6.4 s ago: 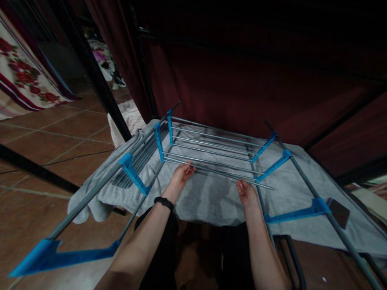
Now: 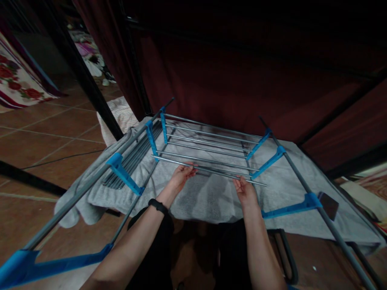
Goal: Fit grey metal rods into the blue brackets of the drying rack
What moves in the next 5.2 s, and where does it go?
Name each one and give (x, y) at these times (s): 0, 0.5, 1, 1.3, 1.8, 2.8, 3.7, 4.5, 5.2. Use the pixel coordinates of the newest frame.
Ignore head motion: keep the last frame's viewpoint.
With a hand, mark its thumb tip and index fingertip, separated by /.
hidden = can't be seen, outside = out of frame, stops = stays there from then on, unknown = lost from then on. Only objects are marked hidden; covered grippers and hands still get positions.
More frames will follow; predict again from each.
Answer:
grey metal rod: (209, 172) (202, 161) (202, 130) (231, 134) (235, 166) (201, 171) (205, 174) (199, 174) (207, 176)
left hand: (194, 167)/(192, 165) (215, 163)/(215, 160) (219, 145)/(213, 124) (227, 153)/(228, 129) (213, 169)/(226, 159) (186, 171)/(190, 171) (181, 174)/(182, 173) (177, 174)/(179, 171) (183, 174)/(185, 173)
right hand: (240, 178)/(242, 177) (243, 172)/(242, 172) (241, 174)/(239, 178) (242, 175)/(241, 174) (242, 174)/(240, 173) (239, 175)/(241, 175) (245, 176)/(248, 178) (248, 177)/(249, 177) (252, 181)/(253, 180)

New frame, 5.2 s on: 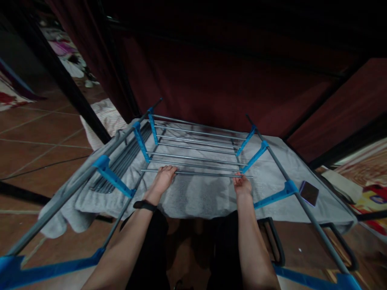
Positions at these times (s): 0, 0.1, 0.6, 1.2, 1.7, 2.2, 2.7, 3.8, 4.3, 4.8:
left hand: (175, 174)/(177, 173) (176, 175)/(178, 173) (176, 176)/(178, 175) (177, 176)/(179, 175) (178, 175)/(181, 173) (178, 175)/(181, 173) (177, 174)/(178, 173) (181, 176)/(183, 177) (180, 175)/(184, 175) (185, 176)/(184, 173)

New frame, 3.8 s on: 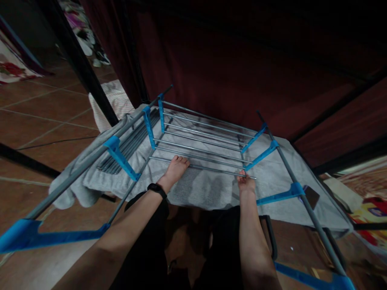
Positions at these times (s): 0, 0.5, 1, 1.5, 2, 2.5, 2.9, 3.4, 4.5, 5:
grey metal rod: (203, 168) (203, 167) (201, 165) (199, 164) (198, 160) (199, 161) (200, 163) stops
left hand: (185, 165)/(187, 167) (184, 165)/(188, 165) (189, 166)/(188, 163) (189, 164)/(187, 163) (186, 161)/(184, 161) (189, 162)/(185, 161) (189, 163)/(184, 162) (190, 162)/(184, 163) (193, 165)/(186, 166) (186, 163)/(188, 163)
right hand: (246, 177)/(247, 173) (246, 175)/(247, 174) (245, 173)/(246, 173) (237, 170)/(240, 170) (238, 166)/(240, 166) (247, 164)/(242, 164) (249, 166)/(242, 165) (237, 163)/(237, 163) (247, 169)/(238, 167) (227, 166)/(229, 166)

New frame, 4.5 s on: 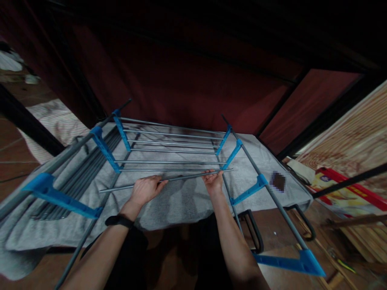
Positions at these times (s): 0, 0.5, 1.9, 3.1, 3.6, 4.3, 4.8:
grey metal rod: (175, 179) (176, 176) (185, 175) (180, 173) (177, 173) (172, 174) (173, 172)
left hand: (166, 181)/(160, 184) (159, 180)/(161, 180) (134, 173)/(126, 168) (153, 171)/(150, 174) (157, 174)/(152, 175) (155, 172)/(150, 175) (147, 174)/(145, 173)
right hand: (222, 171)/(213, 172) (203, 173)/(205, 173) (210, 174)/(212, 173) (209, 174)/(210, 173) (211, 174)/(212, 173) (213, 174)/(214, 173) (218, 169)/(220, 171)

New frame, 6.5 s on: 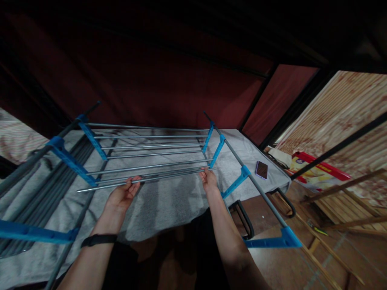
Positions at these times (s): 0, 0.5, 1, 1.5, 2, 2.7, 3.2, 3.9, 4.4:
grey metal rod: (160, 177) (162, 177) (160, 176) (162, 177) (168, 177) (168, 177) (167, 177) (170, 180) (164, 180)
left hand: (133, 184)/(131, 179) (135, 181)/(136, 178) (135, 179)/(136, 180) (139, 179)/(138, 180) (134, 183)/(133, 181) (130, 180)/(131, 180) (127, 181)/(128, 181) (113, 187)/(109, 189) (99, 193)/(94, 190)
right hand: (204, 169)/(207, 169) (199, 170)/(202, 170) (197, 170)/(198, 171) (195, 171)/(197, 172) (198, 172)/(200, 173) (195, 172)/(197, 173) (193, 174)/(196, 173) (196, 176)/(198, 176) (200, 173)/(201, 173)

